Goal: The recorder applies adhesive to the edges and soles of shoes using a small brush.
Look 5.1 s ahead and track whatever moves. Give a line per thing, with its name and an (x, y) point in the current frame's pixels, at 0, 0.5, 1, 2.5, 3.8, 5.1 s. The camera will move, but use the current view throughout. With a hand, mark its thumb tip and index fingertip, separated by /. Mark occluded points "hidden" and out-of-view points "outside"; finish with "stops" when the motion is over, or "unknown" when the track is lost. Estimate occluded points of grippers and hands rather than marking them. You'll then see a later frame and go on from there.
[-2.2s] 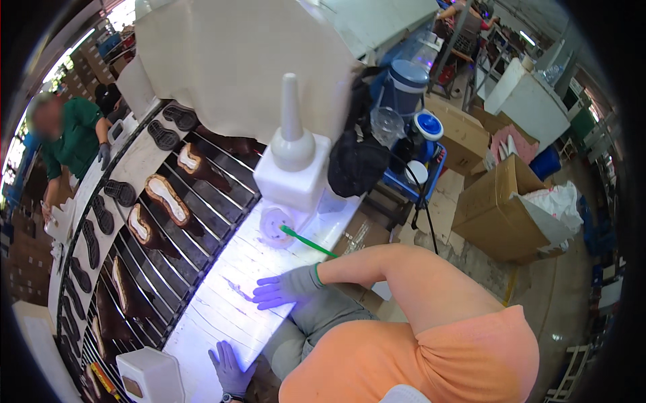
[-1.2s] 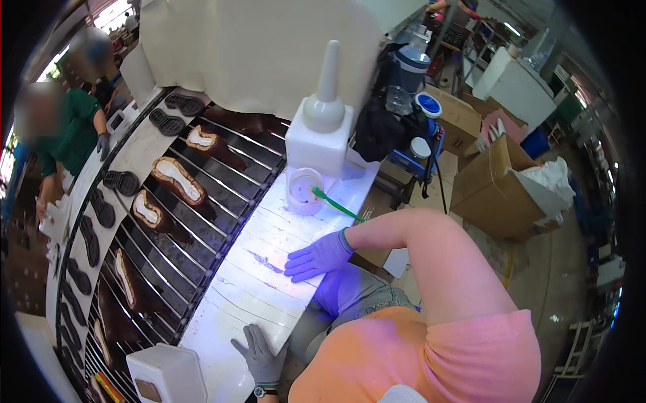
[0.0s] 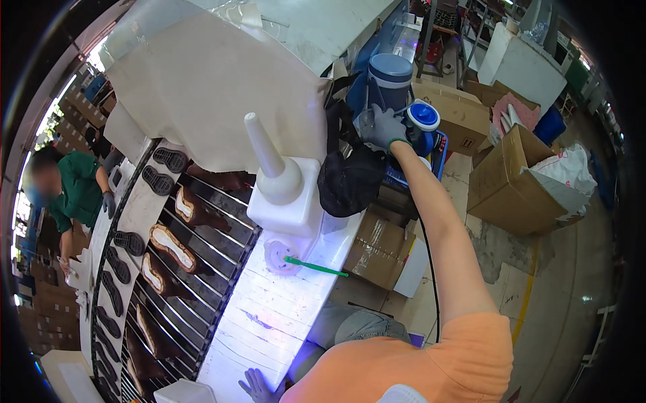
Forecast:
clear plastic cup in a plastic bag: (371, 125) (375, 125) (385, 110) (274, 327) (267, 309) (227, 315)
left hand: (273, 381)/(256, 370) (276, 380)/(253, 370) (290, 354)/(250, 344) (241, 339)/(244, 314) (246, 340)/(271, 315) (227, 360)/(239, 328)
right hand: (364, 137)/(377, 105) (371, 125)/(390, 104) (412, 111)/(400, 54) (260, 331)/(247, 318) (243, 281)/(233, 284) (220, 335)/(206, 289)

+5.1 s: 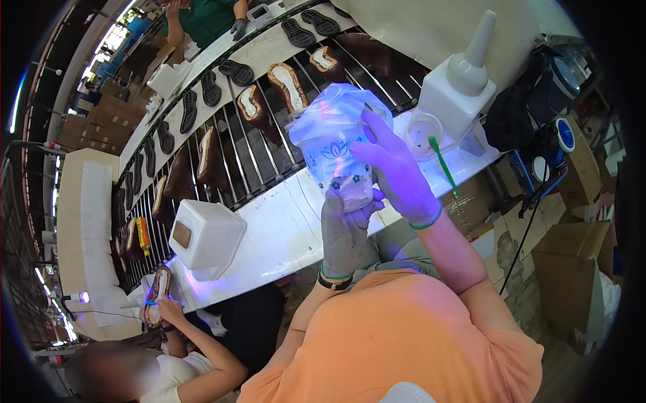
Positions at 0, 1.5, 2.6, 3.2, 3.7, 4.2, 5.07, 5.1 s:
clear plastic cup in a plastic bag: (338, 153) (350, 145) (342, 136) (332, 136) (346, 134) (371, 138) (353, 163) (353, 163)
left hand: (318, 192)/(350, 169) (371, 194)/(335, 169) (358, 200)/(346, 180) (332, 189)/(347, 191) (335, 184)/(356, 175) (344, 184)/(367, 170) (331, 200)/(352, 187) (325, 199)/(347, 186)
right hand: (352, 149)/(352, 106) (378, 153)/(417, 85) (371, 190)/(364, 185) (373, 186)/(364, 180) (384, 176)/(370, 170) (402, 136)/(392, 118) (408, 148)/(381, 123) (411, 141)/(384, 117)

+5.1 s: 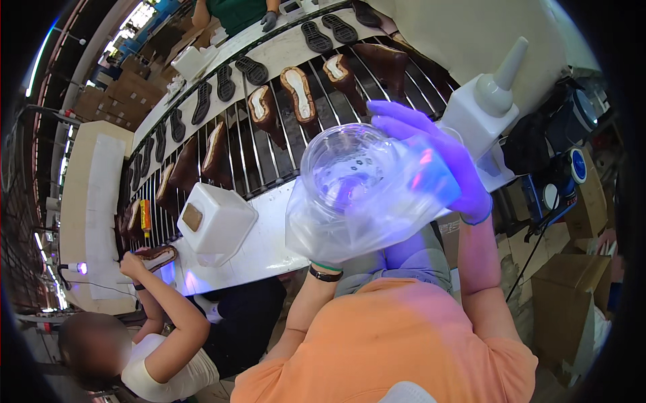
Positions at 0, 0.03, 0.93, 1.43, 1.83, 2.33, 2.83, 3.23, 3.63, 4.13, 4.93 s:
clear plastic cup in a plastic bag: (350, 179) (350, 179) (360, 169) hidden (601, 166) (561, 132) (561, 129) stops
brown ankle boot without outsole: (385, 63) (385, 63) (385, 63) (385, 63) (385, 63) (385, 63) (385, 63) (385, 63) (385, 63) (385, 63) (345, 62)
left hand: (328, 209)/(352, 198) (322, 207)/(347, 196) (345, 212)/(319, 182) (365, 207)/(351, 176) (339, 209)/(339, 202) (338, 208)/(339, 203) (345, 211)/(344, 205) (351, 211)/(349, 204) (353, 195)/(353, 190) (358, 197)/(357, 196) (364, 190)/(364, 192)
right hand: (404, 174)/(379, 145) (408, 167)/(383, 140) (355, 204)/(366, 147) (549, 122)/(581, 115) (568, 141)/(591, 149) (538, 139)/(554, 127) (553, 151)/(564, 140) (550, 158)/(549, 149) unknown

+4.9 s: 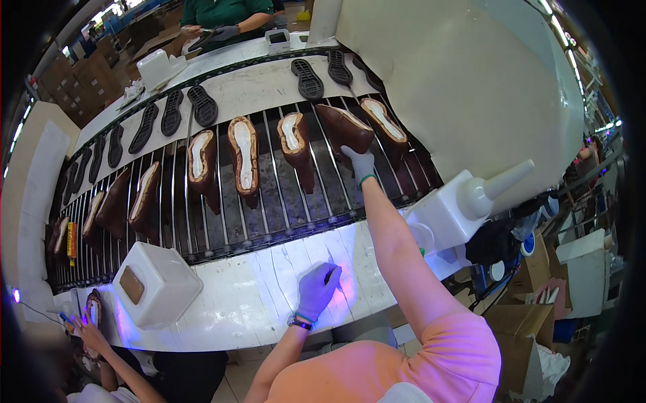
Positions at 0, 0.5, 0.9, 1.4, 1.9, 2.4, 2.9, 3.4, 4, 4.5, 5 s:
brown ankle boot without outsole: (345, 131) (351, 114) (286, 284) (269, 323) (278, 325) (315, 323) (331, 325) (334, 320) (333, 323) (332, 328) (332, 316)
small green brush: (422, 251) (425, 253) (427, 255) (430, 257) (419, 247) (427, 244) (357, 348) (356, 295) (359, 297) (355, 301) (352, 315)
left hand: (338, 271)/(336, 271) (325, 259)/(322, 247) (294, 298)/(266, 272) (296, 329)/(272, 316) (303, 329)/(279, 316) (294, 327)/(317, 310) (338, 325)/(305, 315) (344, 321)/(319, 315) (337, 317)/(324, 322) (346, 317)/(316, 318) (340, 309)/(311, 295)
right hand: (342, 148)/(353, 144) (359, 124)/(361, 119) (398, 244)/(403, 223) (424, 270)/(430, 263) (425, 255)/(431, 249) (434, 253)/(426, 250) (373, 344)/(367, 334) (369, 303)/(367, 291) (374, 295)/(371, 289) (374, 306)/(369, 297) (371, 322)/(364, 315)

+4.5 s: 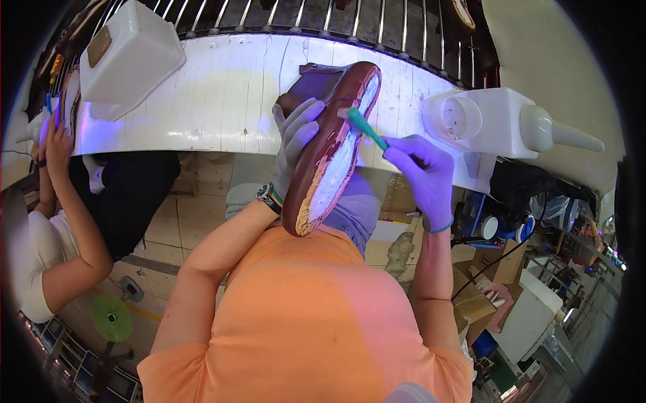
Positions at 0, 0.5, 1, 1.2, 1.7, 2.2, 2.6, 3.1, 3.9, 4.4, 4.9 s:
brown ankle boot without outsole: (329, 146) (329, 142) (328, 154) (331, 156) (369, 75) (369, 69) (336, 52) (318, 160) (336, 167) stops
small green brush: (370, 132) (367, 139) (334, 210) (352, 191) (405, 32) outside (480, 104) (454, 130) (378, 186) (368, 124) (352, 79)
left hand: (346, 150)/(313, 124) (339, 144)/(313, 106) (354, 174)/(349, 113) (347, 190)/(360, 115) (334, 116)/(387, 72) (334, 86)/(369, 70) (308, 38)/(323, 38) (290, 113)/(329, 123) (314, 117)/(335, 127) (319, 119)/(343, 128) (323, 124)/(343, 131)
right hand: (388, 154)/(387, 141) (382, 167)/(379, 151) (369, 216)/(365, 193) (390, 198)/(390, 168) (447, 60)/(447, 34) (460, 23)/(452, 10) (492, 133)/(494, 119) (458, 150)/(461, 145) (402, 195)/(397, 176) (390, 141)/(388, 130) (370, 91)/(371, 85)

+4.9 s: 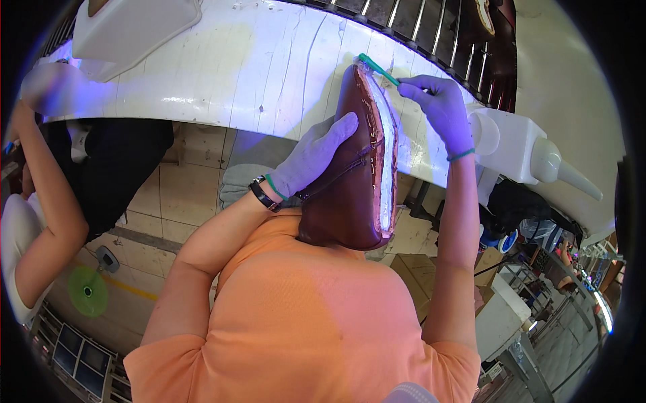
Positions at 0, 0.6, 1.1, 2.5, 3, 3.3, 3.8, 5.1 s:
brown ankle boot without outsole: (358, 163) (358, 164) (356, 166) (356, 170) (354, 169) (357, 180) (367, 214) (347, 48)
small green brush: (383, 73) (380, 71) (400, 134) (403, 152) (407, 215) (420, 213) (432, 200) (522, 94)
left hand: (352, 116)/(365, 125) (354, 115)/(366, 126) (351, 115)/(366, 125) (354, 114)/(369, 121) (360, 111)/(373, 118) (381, 116)/(390, 124) (432, 244)/(436, 227) (349, 71)/(340, 38)
right hand: (400, 90)/(400, 83) (402, 88)/(401, 80) (423, 141)/(417, 131) (425, 176)/(419, 164) (433, 218)/(425, 201) (448, 211)/(440, 195) (459, 197)/(449, 176) (507, 121)/(510, 103)

